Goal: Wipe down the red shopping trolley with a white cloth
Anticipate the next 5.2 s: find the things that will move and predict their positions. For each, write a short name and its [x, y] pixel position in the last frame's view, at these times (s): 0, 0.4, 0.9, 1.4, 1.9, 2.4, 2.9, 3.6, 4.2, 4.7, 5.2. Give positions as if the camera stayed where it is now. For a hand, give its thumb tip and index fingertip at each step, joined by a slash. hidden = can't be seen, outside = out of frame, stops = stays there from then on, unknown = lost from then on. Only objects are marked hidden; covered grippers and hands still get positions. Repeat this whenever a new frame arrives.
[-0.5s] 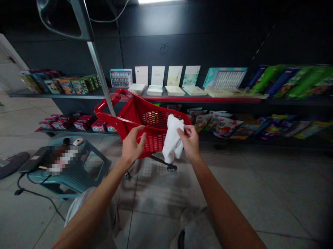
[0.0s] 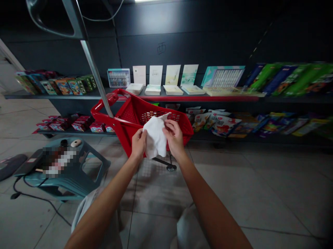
white cloth: [155, 137] [154, 136] [161, 139] [167, 135] [166, 145] [161, 141] [162, 150] [157, 140] [154, 146] [167, 150] [154, 153]
left hand: [148, 129]/[149, 131] [145, 126]/[144, 125] [147, 130]/[141, 126] [157, 135]/[157, 132] [164, 139]/[165, 140] [155, 136]/[157, 135] [157, 147]/[157, 149] [154, 141]/[155, 133] [149, 139]/[147, 140] [161, 150]/[161, 146] [157, 145]/[157, 142]
right hand: [162, 128]/[165, 122] [168, 126]/[171, 126] [173, 124]/[172, 124] [167, 125]/[167, 128] [161, 133]/[161, 136] [178, 124]/[168, 128] [186, 126]/[184, 123] [163, 142]/[156, 139] [166, 137]/[162, 140] [167, 137]/[166, 136] [160, 150]/[160, 133]

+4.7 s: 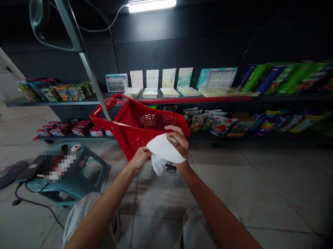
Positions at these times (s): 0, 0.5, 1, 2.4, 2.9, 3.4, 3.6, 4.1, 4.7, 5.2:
white cloth: [163, 151] [151, 155] [192, 121] [155, 132] [155, 131] [172, 143] [170, 147] [160, 156] [160, 152] [156, 148]
left hand: [158, 152]/[158, 148] [154, 146]/[154, 144] [129, 133]/[128, 121] [121, 131]/[120, 123] [121, 132]/[120, 124] [121, 132]/[120, 123] [125, 134]/[120, 121] [154, 148]/[150, 153] [153, 161]/[156, 153] [143, 143]/[147, 143]
right hand: [162, 139]/[162, 138] [157, 151]/[157, 135] [189, 126]/[191, 118] [155, 138]/[155, 127] [163, 123]/[158, 124] [174, 133]/[168, 136] [173, 137]/[168, 141] [165, 146]/[168, 156] [163, 153]/[161, 152] [170, 151]/[156, 147]

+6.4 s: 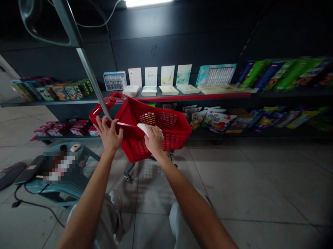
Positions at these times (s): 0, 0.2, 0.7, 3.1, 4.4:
white cloth: [144, 129] [147, 129] [176, 132] hidden [167, 131]
right hand: [147, 135]/[144, 125] [152, 136]/[148, 126] [181, 138]/[178, 129] unknown

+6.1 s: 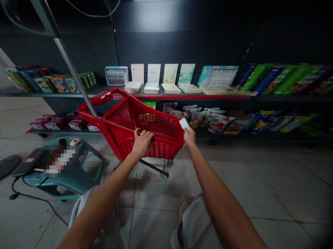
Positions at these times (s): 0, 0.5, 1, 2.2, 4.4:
white cloth: [184, 124] [185, 138] [185, 133] [186, 134] [188, 136]
red shopping trolley: [137, 129] [136, 128] [137, 126] [142, 122] [140, 122]
left hand: [152, 141]/[154, 138] [159, 146]/[163, 137] [160, 139]/[164, 133] [154, 134]/[157, 124] [153, 135]/[158, 125]
right hand: [185, 128]/[182, 124] [185, 137]/[183, 133] [184, 136]/[182, 129] [189, 130]/[185, 129] [191, 131]/[187, 129]

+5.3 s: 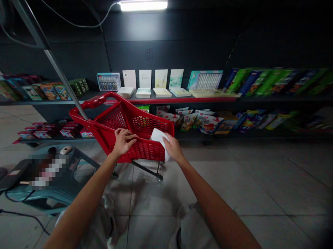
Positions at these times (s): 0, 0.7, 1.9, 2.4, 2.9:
white cloth: [160, 139] [166, 134] [169, 137] [172, 133] [161, 109]
red shopping trolley: [128, 131] [131, 136] [141, 138] [143, 138] [144, 136]
left hand: [136, 138]/[138, 137] [122, 133]/[120, 143] [124, 134]/[115, 122] [123, 135]/[120, 124] [125, 131]/[123, 123]
right hand: [163, 138]/[159, 134] [170, 140]/[164, 131] [171, 141]/[169, 134] [173, 130]/[172, 128] [163, 106]/[163, 103]

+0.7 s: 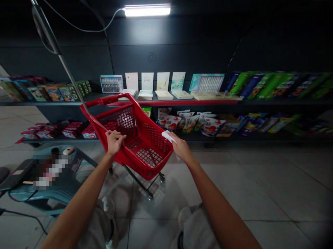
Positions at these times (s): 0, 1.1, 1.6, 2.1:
white cloth: [168, 136] [172, 139] [174, 135] [164, 111]
red shopping trolley: [134, 137] [143, 140] [145, 140] [146, 137]
left hand: [125, 134]/[123, 144] [127, 136]/[118, 123] [126, 136]/[123, 126] [128, 132]/[125, 124]
right hand: [173, 142]/[167, 133] [174, 142]/[171, 136] [176, 132]/[174, 130] [166, 108]/[166, 105]

